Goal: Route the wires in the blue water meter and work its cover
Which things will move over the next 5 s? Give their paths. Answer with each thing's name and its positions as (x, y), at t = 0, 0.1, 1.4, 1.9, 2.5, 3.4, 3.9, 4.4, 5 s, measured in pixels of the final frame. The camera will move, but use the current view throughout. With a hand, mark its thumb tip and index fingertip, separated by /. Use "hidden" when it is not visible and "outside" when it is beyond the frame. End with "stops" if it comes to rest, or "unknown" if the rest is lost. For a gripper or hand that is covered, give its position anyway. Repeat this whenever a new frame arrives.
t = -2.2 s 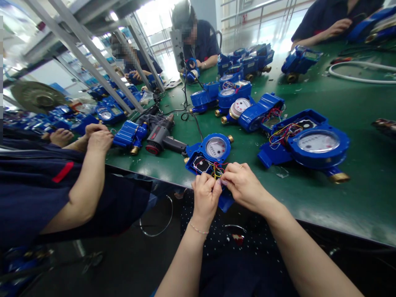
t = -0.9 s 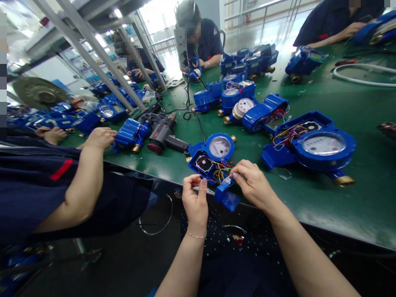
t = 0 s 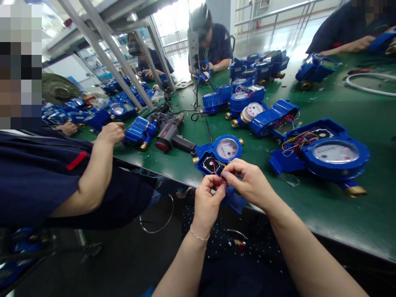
small silver blade tool: hidden hidden hidden hidden hidden (204, 186) (197, 181) hidden hidden
left hand: (226, 184)/(223, 182) (224, 182)/(221, 177) (214, 172)/(217, 176) (215, 172)/(220, 176) (205, 171)/(204, 168) (212, 179)/(215, 180) (206, 177)/(206, 173) (222, 180)/(225, 181) (222, 183)/(221, 181)
right hand: (225, 173)/(224, 179) (224, 171)/(222, 176) (218, 170)/(218, 175) (217, 168)/(217, 173) (231, 168)/(232, 176) (220, 177)/(221, 179) (228, 175)/(226, 175) (229, 173)/(230, 174) (228, 179)/(227, 179)

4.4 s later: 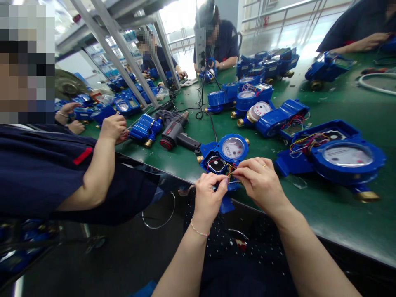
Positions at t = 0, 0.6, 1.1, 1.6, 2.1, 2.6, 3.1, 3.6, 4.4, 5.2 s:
left hand: (226, 180)/(229, 181) (227, 183)/(226, 181) (227, 183)/(229, 184) (226, 183)/(230, 185) (207, 177)/(209, 175) (222, 182)/(223, 181) (216, 180)/(215, 175) (206, 178)/(211, 185) (231, 193)/(222, 188) (209, 177)/(219, 187)
right hand: (234, 173)/(235, 174) (233, 179)/(232, 179) (230, 185)/(227, 184) (242, 177)/(240, 183) (238, 181)/(234, 180) (224, 178)/(222, 179) (230, 174)/(229, 177) (257, 170)/(256, 171) (240, 189)/(238, 190) (250, 182)/(239, 188)

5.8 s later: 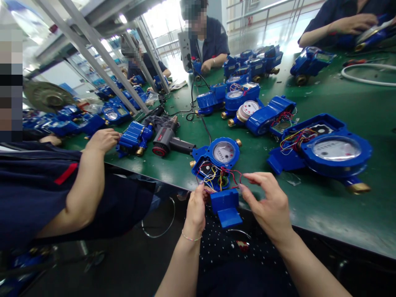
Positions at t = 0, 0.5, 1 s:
bundle of colored meter wires: (222, 177) (213, 177) (214, 180)
left hand: (202, 182)/(214, 192) (216, 184)/(209, 175) (211, 172)/(210, 177)
right hand: (241, 186)/(241, 176) (214, 170)/(214, 172) (215, 168)/(211, 170)

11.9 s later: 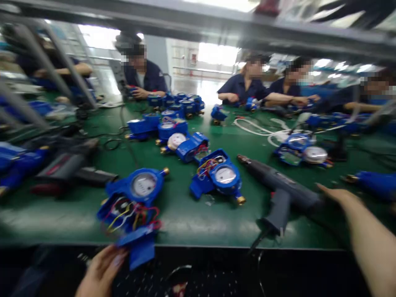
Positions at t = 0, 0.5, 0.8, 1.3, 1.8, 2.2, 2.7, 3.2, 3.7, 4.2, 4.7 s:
blue plastic meter cover: hidden (146, 253) (139, 259) (129, 253) (109, 259) (100, 250) (108, 248) (105, 245) (104, 241) (106, 245) (110, 248)
blue-handled cutting pliers: hidden hidden hidden (196, 223) (178, 248) (129, 235) (133, 228) (143, 223) (131, 223) (130, 228) (135, 231)

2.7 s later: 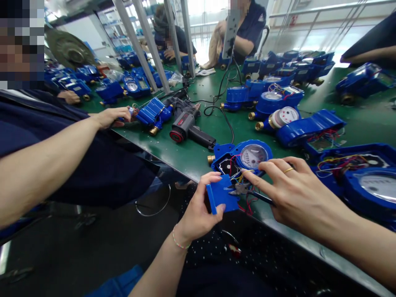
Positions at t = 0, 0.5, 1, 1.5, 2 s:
blue-handled cutting pliers: (247, 191) (251, 191) (240, 186) (239, 189) (239, 193)
left hand: (225, 207)/(221, 180) (225, 203)/(218, 178) (224, 194)/(218, 176) (225, 196)/(221, 176) (228, 197)/(224, 183)
right hand: (272, 192)/(244, 172) (275, 202)/(253, 178) (265, 193)/(256, 187) (265, 203)/(251, 187) (267, 208)/(254, 195)

